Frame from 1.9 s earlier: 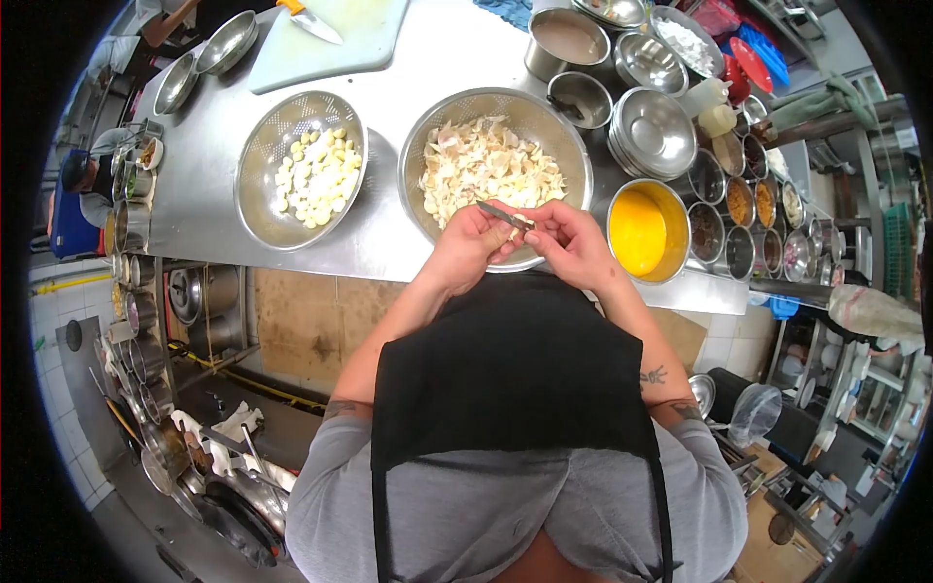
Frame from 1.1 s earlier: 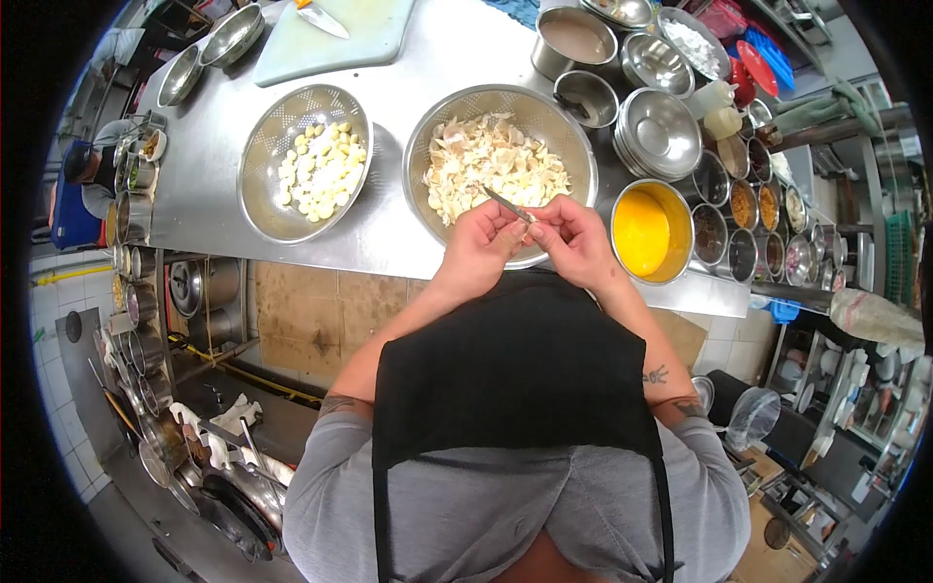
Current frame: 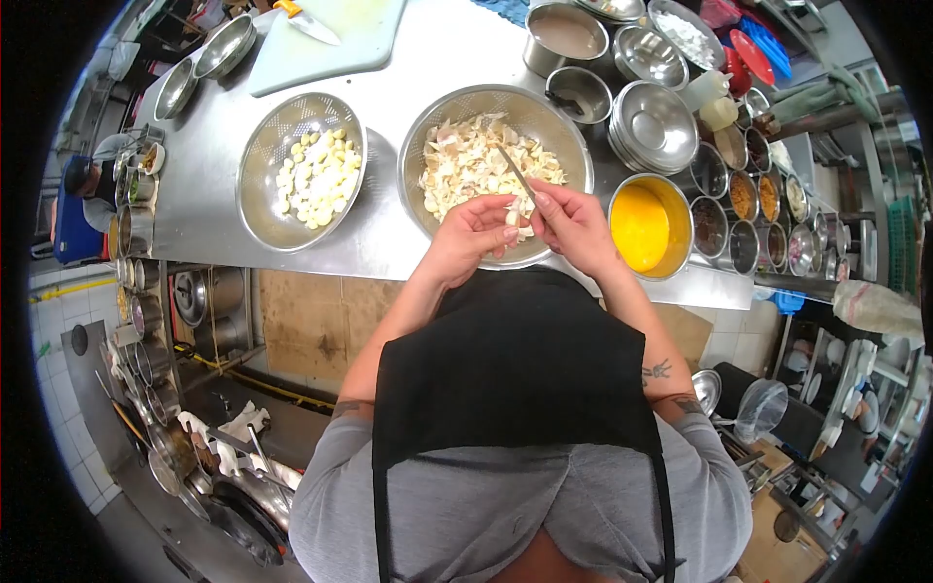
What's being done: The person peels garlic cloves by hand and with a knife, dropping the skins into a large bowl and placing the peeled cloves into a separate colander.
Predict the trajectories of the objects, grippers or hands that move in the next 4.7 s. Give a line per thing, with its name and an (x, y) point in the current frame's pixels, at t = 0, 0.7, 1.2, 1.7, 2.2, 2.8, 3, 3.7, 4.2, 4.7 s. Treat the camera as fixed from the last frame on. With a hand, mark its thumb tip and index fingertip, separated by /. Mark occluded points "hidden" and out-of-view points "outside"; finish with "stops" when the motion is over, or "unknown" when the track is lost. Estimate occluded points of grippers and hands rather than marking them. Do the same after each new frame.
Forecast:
small paring knife: (529, 192) (520, 215) (519, 203) (512, 204) (526, 197) (527, 197) (526, 205) (523, 216) (527, 203) (538, 198)
garlic clove: (513, 217) (504, 204) (504, 200) (505, 204) (510, 200) (505, 199) (505, 205) (506, 217) (503, 206) (490, 197)
left hand: (512, 230)/(516, 206) (507, 214)/(495, 198) (500, 215)/(498, 189) (498, 211)/(494, 193) (505, 212)/(509, 196) (506, 212)/(502, 190) (506, 215)/(503, 199) (503, 226)/(504, 206) (500, 216)/(507, 190) (481, 193)/(495, 180)
right hand: (539, 200)/(526, 184) (522, 228)/(508, 203) (530, 218)/(515, 201) (528, 218)/(520, 189) (535, 210)/(519, 198) (533, 209)/(521, 192) (538, 216)/(535, 180) (533, 226)/(518, 206) (539, 215)/(520, 195) (545, 208)/(539, 171)

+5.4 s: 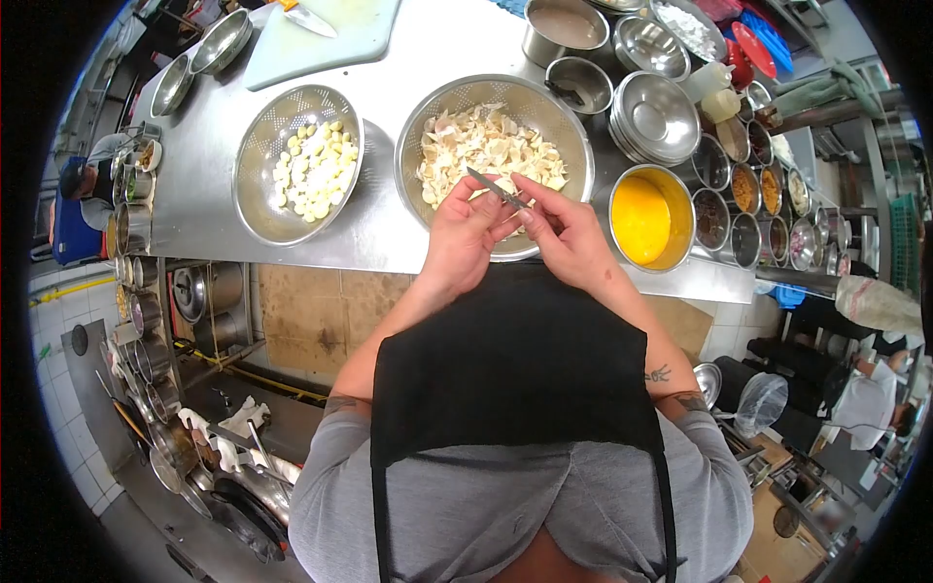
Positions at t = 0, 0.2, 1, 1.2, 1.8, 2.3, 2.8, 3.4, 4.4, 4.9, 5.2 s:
small paring knife: (510, 200) (509, 199) (533, 188) (535, 186) (576, 194) (591, 191) (566, 190) (524, 212) (528, 202) (535, 201) (511, 215)
garlic clove: (497, 195) (499, 194) (503, 199) (469, 178) hidden hidden hidden hidden hidden hidden hidden
garlic clove: hidden hidden hidden hidden hidden hidden (523, 187) (521, 206) (508, 204) (503, 199) (500, 201)
left hand: (491, 193)/(498, 177) (493, 195)/(501, 181) (490, 201)/(511, 184) (460, 180)/(468, 162) (387, 157)/(388, 144) (553, 192)/(550, 188) (524, 196)/(530, 183) (518, 221)/(528, 209) (507, 209)/(516, 190) (492, 197)/(511, 179) (496, 205)/(508, 176)
right hand: (526, 217)/(517, 183) (528, 215)/(515, 186) (544, 197)/(533, 180) (546, 195)/(533, 207) (576, 181)/(566, 163) (596, 176)/(579, 165) (565, 196)/(555, 171) (534, 224)/(525, 192) (533, 211)/(526, 214) (543, 208)/(539, 176) (527, 232)/(515, 202)

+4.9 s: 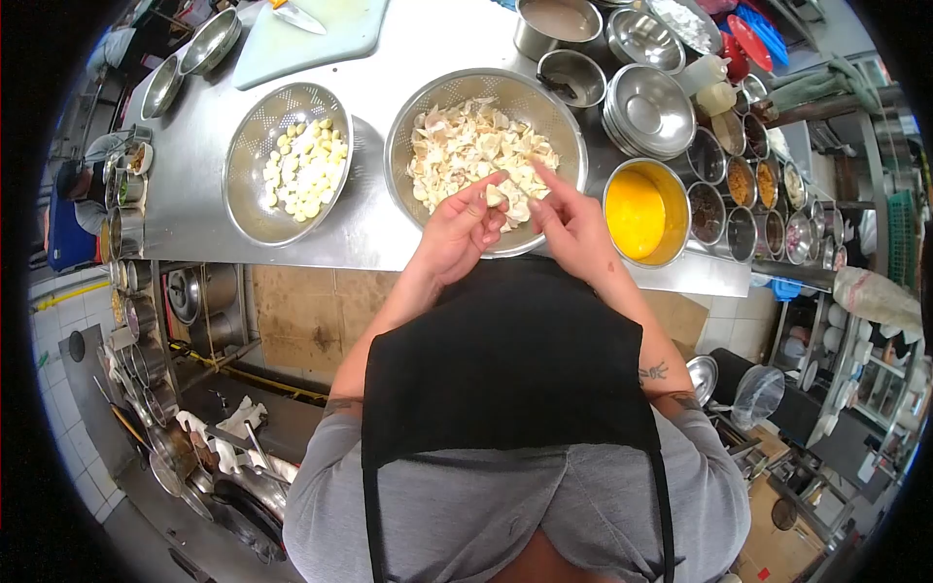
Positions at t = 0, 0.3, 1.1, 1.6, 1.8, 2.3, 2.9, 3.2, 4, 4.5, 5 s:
small paring knife: (526, 197) (503, 212) (493, 210) (509, 202) (505, 209) (529, 189) (507, 207) (505, 209) (518, 198) stops
left hand: (483, 193)/(503, 175) (487, 202)/(499, 172) (490, 210)/(497, 185) (497, 209)/(497, 176) (493, 212)/(493, 175) (492, 206)/(496, 181) (488, 205)/(493, 182) (498, 214)/(503, 196) (498, 209)/(503, 183) (502, 213)/(508, 192) (491, 210)/(493, 189)
right hand: (535, 204)/(530, 172) (519, 229)/(506, 199) (518, 232)/(502, 201) (521, 218)/(512, 180) (523, 227)/(509, 190) (538, 198)/(525, 179) (524, 223)/(512, 180) (522, 224)/(506, 192) (533, 201)/(518, 211) (525, 204)/(512, 209) (526, 217)/(519, 180)

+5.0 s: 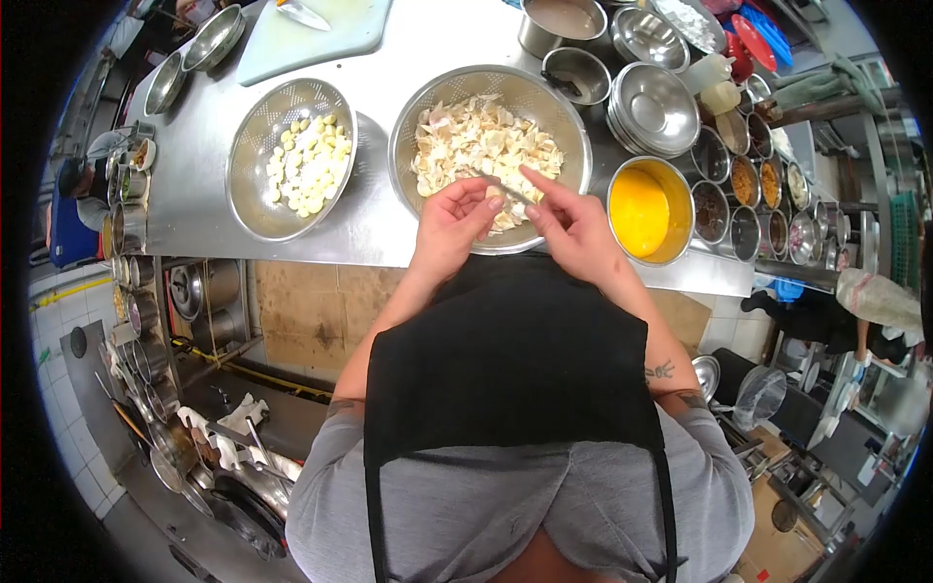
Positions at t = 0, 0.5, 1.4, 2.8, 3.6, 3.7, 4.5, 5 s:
small paring knife: (520, 200) (506, 206) (504, 211) (553, 185) (578, 198) (581, 200) (586, 193) (582, 192)
garlic clove: (494, 194) (500, 192) (495, 195) (349, 150) hidden hidden hidden hidden
left hand: (496, 206)/(498, 184) (499, 212)/(499, 180) (497, 216)/(495, 186) (357, 155)/(346, 130) (541, 201)/(550, 188) (534, 199)/(542, 188) (524, 175)/(530, 170) (544, 175)/(540, 172)
right hand: (531, 213)/(523, 176) (524, 222)/(513, 186) (527, 229)/(511, 189) (558, 186)/(544, 182) (575, 181)/(569, 166) stops

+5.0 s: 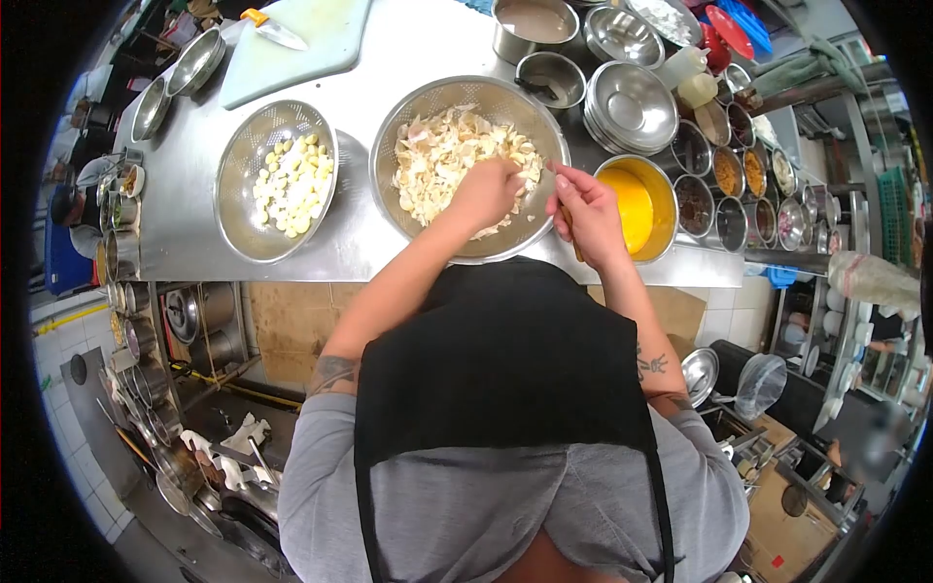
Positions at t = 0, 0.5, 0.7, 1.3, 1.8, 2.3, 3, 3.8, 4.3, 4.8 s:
small paring knife: (560, 197) (504, 202) (496, 200) (495, 206) (493, 208) (490, 206) (479, 218) (495, 209) (491, 206) (517, 197)
garlic clove: hidden (503, 207) (504, 206) (501, 208) (499, 205) (498, 209) (479, 225) (478, 208) stops
left hand: (523, 182)/(519, 179) (495, 207)/(508, 220) (492, 203)/(507, 199) (490, 209)/(507, 200) (494, 215)/(502, 200) (500, 218)/(503, 206) (473, 214)/(488, 208) (471, 212)/(482, 191) stops
right hand: (558, 182)/(546, 167) (516, 217)/(508, 192) (510, 219)/(503, 192) (507, 222)/(504, 190) (508, 223)/(502, 197) (504, 220)/(501, 212) (497, 224)/(495, 236) (503, 216)/(487, 195) (502, 218)/(486, 203) (518, 202)/(509, 183)

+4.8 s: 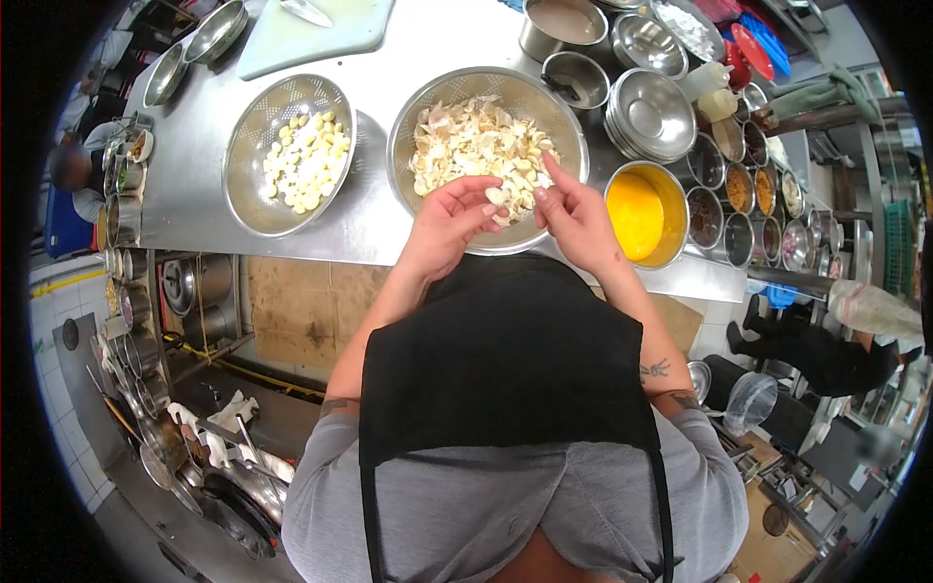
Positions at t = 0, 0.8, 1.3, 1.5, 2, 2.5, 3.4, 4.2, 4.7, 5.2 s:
small paring knife: (536, 191) (497, 207) (510, 198) (507, 195) (505, 197) (506, 200) (520, 190) (509, 189) (540, 187) (500, 198)
left hand: (491, 208)/(500, 183) (488, 205)/(487, 179) (487, 206)/(489, 181) (486, 198)/(489, 178) (489, 206)/(495, 179) (490, 202)/(491, 179) (475, 193)/(475, 177) (496, 200)/(494, 182) stops
right hand: (538, 196)/(529, 176) (513, 225)/(500, 191) (522, 213)/(506, 189) (521, 212)/(508, 186) (522, 214)/(508, 191) (519, 215)/(503, 197) (528, 208)/(518, 182) (521, 207)/(510, 190) (536, 194)/(528, 175) (516, 214)/(504, 190)

